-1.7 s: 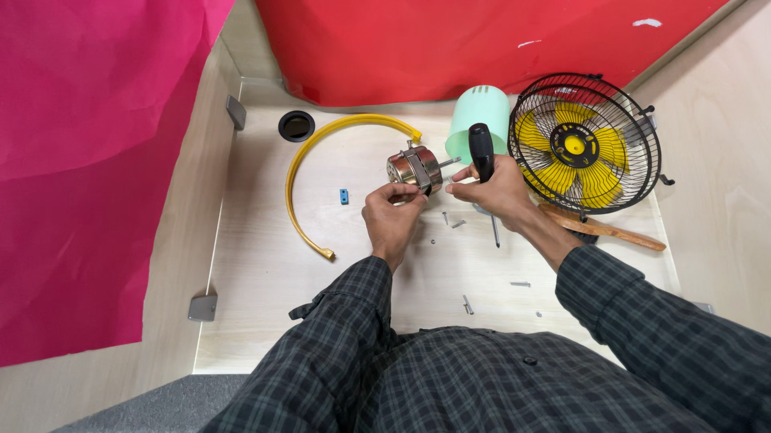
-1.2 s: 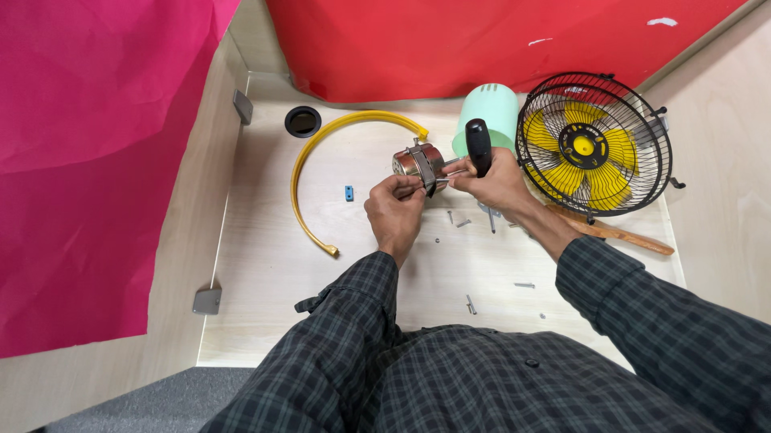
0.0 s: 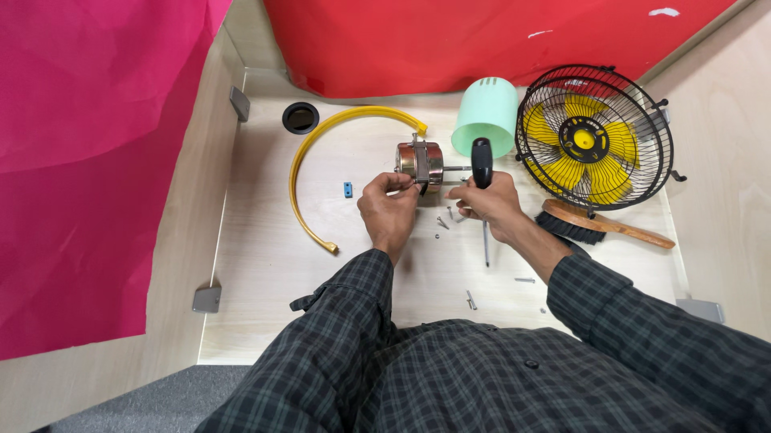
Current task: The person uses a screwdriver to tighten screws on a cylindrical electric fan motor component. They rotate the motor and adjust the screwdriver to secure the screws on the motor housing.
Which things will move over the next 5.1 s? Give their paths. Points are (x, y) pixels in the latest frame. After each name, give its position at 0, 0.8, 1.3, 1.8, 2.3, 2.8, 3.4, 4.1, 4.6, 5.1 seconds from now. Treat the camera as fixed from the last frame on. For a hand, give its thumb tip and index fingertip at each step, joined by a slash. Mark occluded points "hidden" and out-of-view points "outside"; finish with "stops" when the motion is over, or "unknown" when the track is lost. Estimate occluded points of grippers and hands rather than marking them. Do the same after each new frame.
black-handled screwdriver: (483, 182) (477, 199) (480, 198) (480, 196) (500, 176) (491, 181) (482, 176) (476, 177) stops
silver screw: (449, 213) (453, 212) (448, 215) (447, 199) (446, 182) (440, 180) (436, 177) hidden hidden hidden
right hand: (446, 193)/(472, 192) (453, 221)/(466, 214) (457, 218)/(470, 213) (462, 210)/(468, 208) (463, 175)/(484, 175) (450, 178)/(475, 183) (442, 174)/(467, 180) (436, 178)/(464, 184) stops

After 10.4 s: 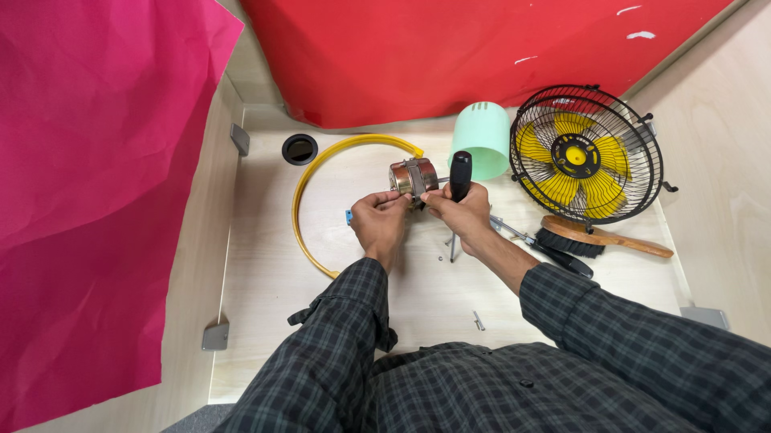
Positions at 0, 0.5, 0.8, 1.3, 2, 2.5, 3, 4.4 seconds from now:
cylindrical metal fan motor: (413, 178) (414, 177) (412, 177) (413, 177) (413, 177) (412, 176) (414, 182) (416, 193)
black-handled screwdriver: (459, 195) (458, 194) (458, 194) (458, 193) (458, 193) (470, 192) (475, 186) (505, 194)
left hand: (407, 198)/(399, 197) (408, 203)/(402, 196) (407, 198)/(397, 193) (405, 198)/(393, 191) (406, 202)/(395, 194) (401, 192)/(393, 191) (419, 211)/(395, 190) (408, 211)/(405, 209)
right hand: (425, 198)/(448, 201) (424, 196)/(447, 200) (423, 196)/(447, 200) (423, 196)/(448, 201) (423, 198)/(447, 202) (444, 185)/(445, 188) (440, 189)/(452, 188) (518, 171)/(496, 186)

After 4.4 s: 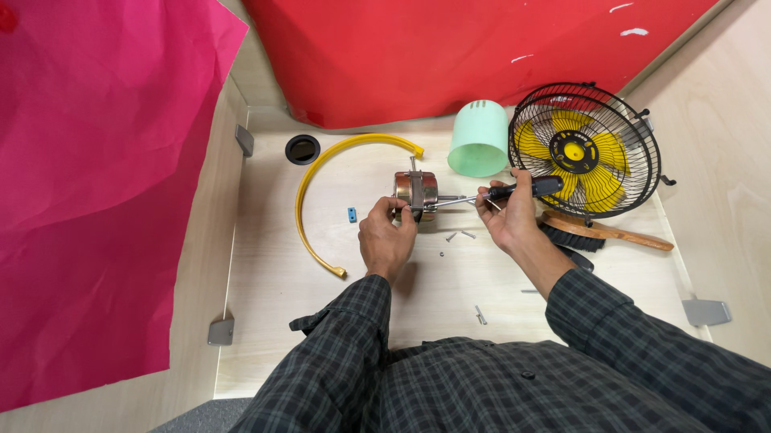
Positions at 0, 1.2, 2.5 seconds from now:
right hand: (517, 169)/(495, 184) (495, 184)/(485, 192) (493, 191)/(484, 197)

